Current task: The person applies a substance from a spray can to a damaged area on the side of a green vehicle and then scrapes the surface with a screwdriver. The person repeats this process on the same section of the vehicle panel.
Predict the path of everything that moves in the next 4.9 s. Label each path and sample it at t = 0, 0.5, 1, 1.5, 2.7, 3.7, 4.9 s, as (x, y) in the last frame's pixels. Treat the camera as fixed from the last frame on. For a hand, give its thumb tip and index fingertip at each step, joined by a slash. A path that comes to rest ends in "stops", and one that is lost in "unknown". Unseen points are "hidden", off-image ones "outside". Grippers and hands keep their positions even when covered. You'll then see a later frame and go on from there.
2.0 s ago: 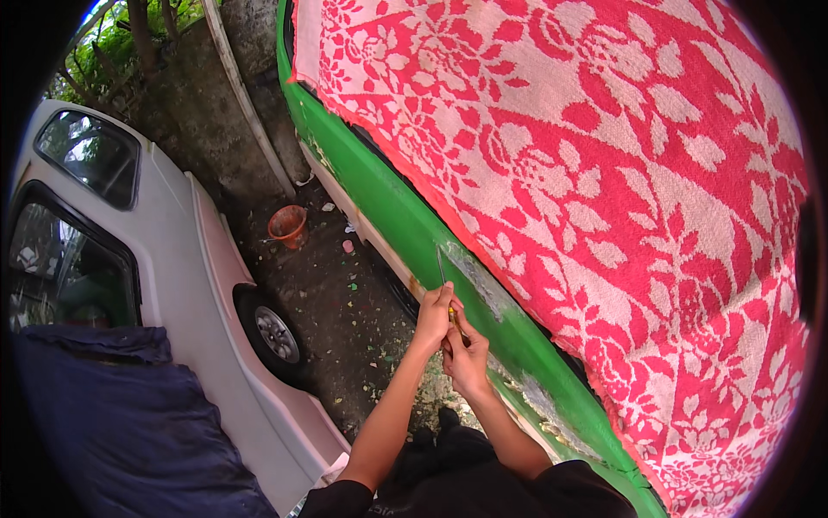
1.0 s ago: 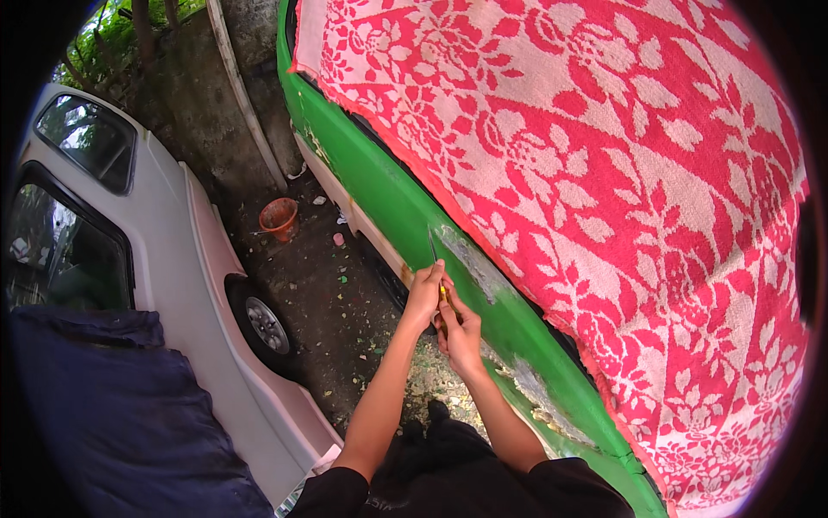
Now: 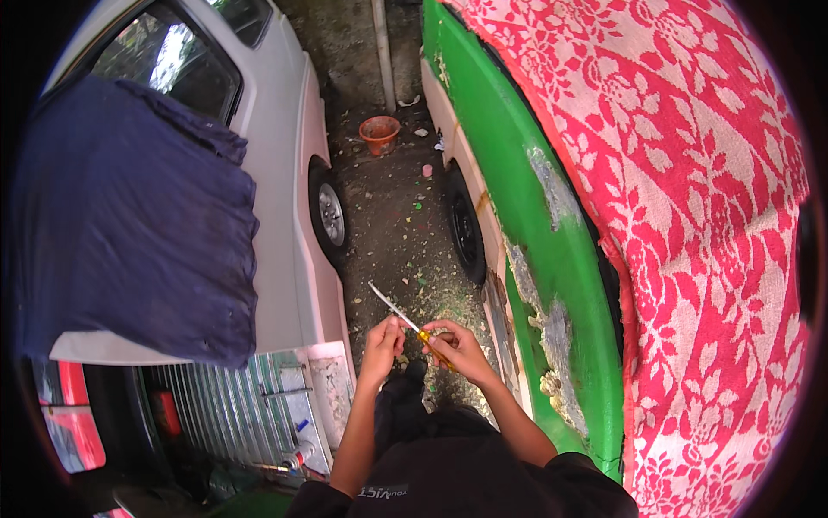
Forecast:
yellow-handled screwdriver: (415, 329) (387, 399) (311, 453) (298, 429) (290, 414) stops
red and white gas can with torch head: (298, 457) (298, 457) (298, 457) (298, 457) (297, 461) (353, 470) (395, 422)
blue lighter: (301, 425) (301, 425) (301, 425) (301, 425) (307, 424) (387, 484) (438, 424)
left hand: (392, 317)/(410, 329) (343, 428)/(360, 426) (301, 481)/(308, 478) (302, 487)/(296, 486) (311, 454)/(294, 455) (376, 470)/(350, 459) (403, 427)/(382, 408)
right hand: (432, 342)/(424, 329) (406, 404)/(405, 391) (338, 461)/(337, 444) (317, 431)/(314, 422) (314, 425)/(306, 421) (372, 479)/(377, 477) (427, 416)/(433, 415)

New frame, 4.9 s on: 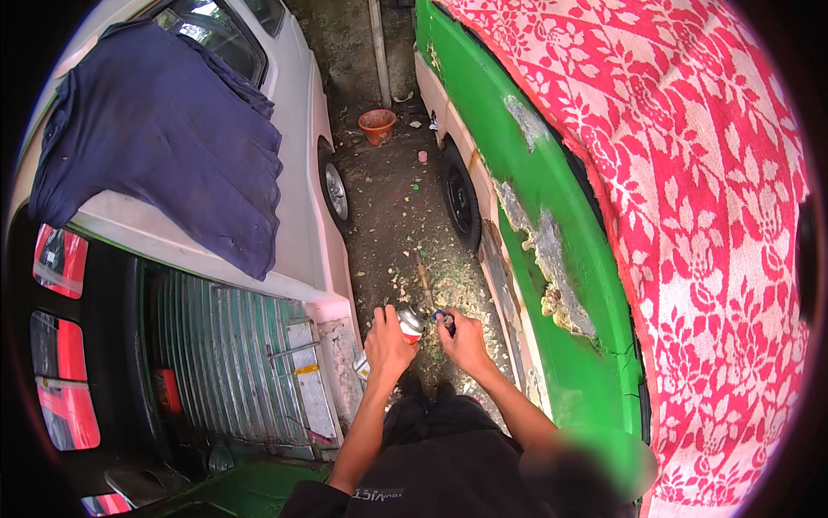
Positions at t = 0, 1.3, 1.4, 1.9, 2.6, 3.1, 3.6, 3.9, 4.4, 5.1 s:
red and white gas can with torch head: (406, 328) (411, 320) (410, 321) (401, 322) (390, 322) (407, 318) (407, 321) (399, 314) stops
blue lighter: (449, 322) (449, 320) (447, 321) (437, 319) (462, 301) (466, 263) (462, 261) (489, 307) (462, 267) (471, 287)
left hand: (414, 343)/(394, 317) (416, 339)/(400, 309) (415, 339)/(398, 310) (406, 343)/(389, 311) (408, 335)/(399, 305) (422, 336)/(415, 299) (419, 342)/(414, 307) (415, 334)/(408, 302) stops
right hand: (437, 316)/(443, 320) (437, 316)/(449, 320) (436, 317)/(447, 319) (427, 319)/(441, 317) (460, 284)/(457, 299) (470, 244)/(463, 270) (467, 245)/(456, 265) (497, 280)/(482, 300) (469, 250)/(459, 272) (476, 272)/(465, 286)

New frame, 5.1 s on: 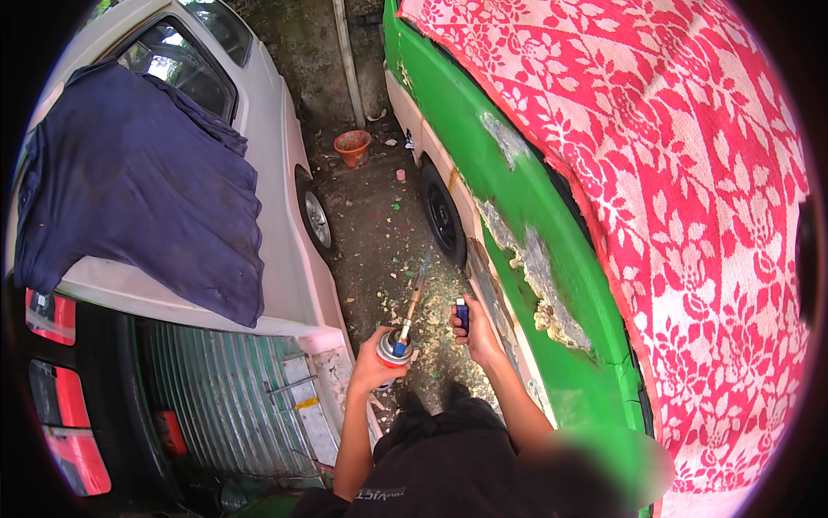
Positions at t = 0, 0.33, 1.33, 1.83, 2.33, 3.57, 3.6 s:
red and white gas can with torch head: (395, 351) (413, 334) (418, 333) (420, 333) (420, 333) (342, 439) (342, 447)
blue lighter: (462, 315) (472, 339) (457, 334) (464, 332) (464, 332) (366, 388) (363, 394)
left hand: (411, 366)/(400, 336) (426, 349)/(409, 323) (430, 346)/(408, 320) (431, 346)/(409, 320) (431, 346)/(408, 320) (360, 435)/(333, 435) (360, 440)/(334, 441)
right hand: (466, 297)/(456, 313) (454, 329)/(457, 338) (441, 325)/(444, 348) (445, 322)/(443, 345) (445, 323)/(444, 344) (367, 382)/(364, 379) (363, 389)/(361, 385)

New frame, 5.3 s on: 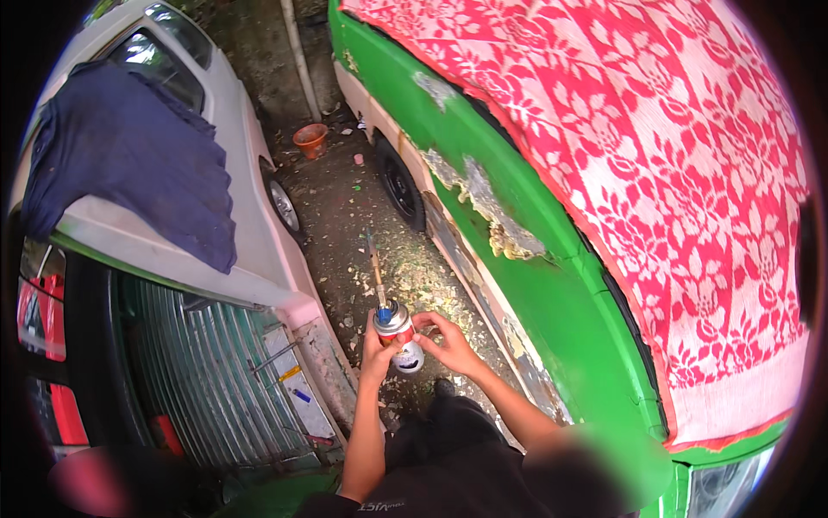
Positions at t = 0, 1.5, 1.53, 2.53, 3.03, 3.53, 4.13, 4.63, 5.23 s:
red and white gas can with torch head: (396, 332) (484, 294) (485, 294) (493, 289) (493, 298) (488, 294) (482, 279) (474, 275) (476, 285)
left hand: (404, 332)/(392, 313) (444, 272)/(445, 280) (445, 272)/(446, 280) (428, 280)/(434, 288) (431, 284)/(437, 291) (429, 281)/(437, 288) (424, 288)/(432, 295) (413, 277)/(422, 283) (406, 268)/(413, 275)
right hand: (414, 337)/(414, 320) (478, 312)/(499, 290) (478, 311)/(499, 290) (484, 309)/(503, 287) (485, 316)/(506, 292) (482, 311)/(501, 291) (478, 298)/(497, 277) (471, 293)/(491, 270) (469, 300)/(492, 280)

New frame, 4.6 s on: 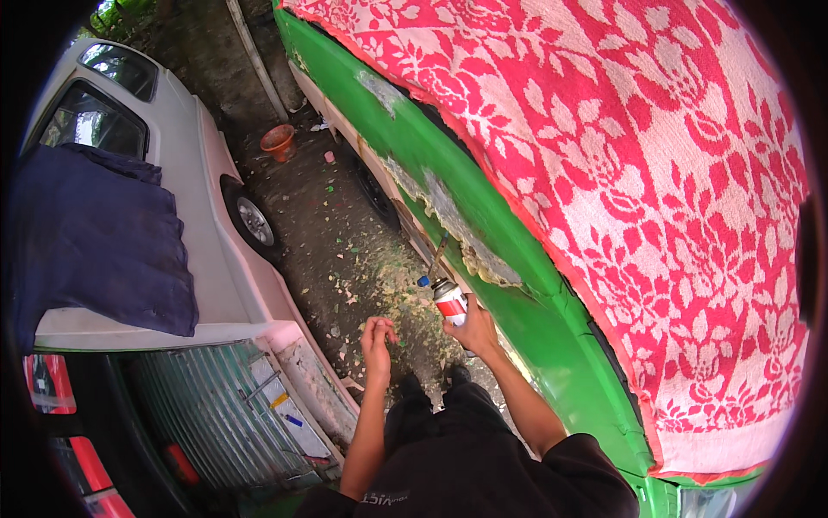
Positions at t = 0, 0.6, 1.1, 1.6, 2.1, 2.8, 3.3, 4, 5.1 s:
red and white gas can with torch head: (450, 303) (453, 314) (457, 315) (462, 323) (457, 318) (467, 339) (485, 352) stops
left hand: (380, 320)/(391, 324) (372, 308)/(381, 314) (373, 313)/(383, 319) (380, 320)/(390, 327) (381, 323)/(390, 329) (384, 328)/(394, 335) (403, 346)/(414, 352) (416, 351)/(427, 356) (404, 355)/(414, 359)
right hand: (447, 325)/(469, 295) (445, 333)/(470, 307) (449, 337)/(476, 312) (451, 344)/(481, 321) (450, 338)/(476, 311) (459, 358)/(486, 334) (476, 370)/(501, 342) (481, 373)/(502, 343) (477, 365)/(501, 340)

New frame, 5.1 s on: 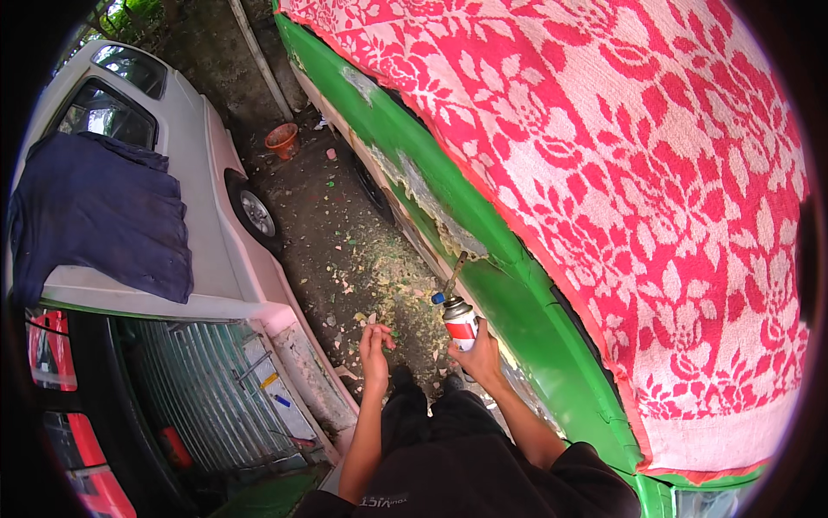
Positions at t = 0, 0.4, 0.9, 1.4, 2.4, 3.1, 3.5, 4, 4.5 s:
red and white gas can with torch head: (461, 324) (453, 327) (447, 315) (442, 316) (461, 335) (466, 342) (459, 341) (452, 336) (446, 328)
left hand: (376, 326)/(387, 332) (371, 318)/(383, 325) (364, 307)/(376, 312) (356, 299)/(368, 306) (382, 315)/(393, 321) (388, 320)/(400, 326) (378, 313)/(389, 321) (364, 304)/(374, 314) (361, 303)/(371, 312)
right hand: (451, 342)/(477, 319) (445, 347)/(471, 325) (440, 336)/(466, 313) (430, 334)/(459, 319) (453, 353)/(479, 328) (456, 362)/(482, 335) (446, 361)/(476, 337) (433, 354)/(466, 336) (430, 346)/(462, 328)

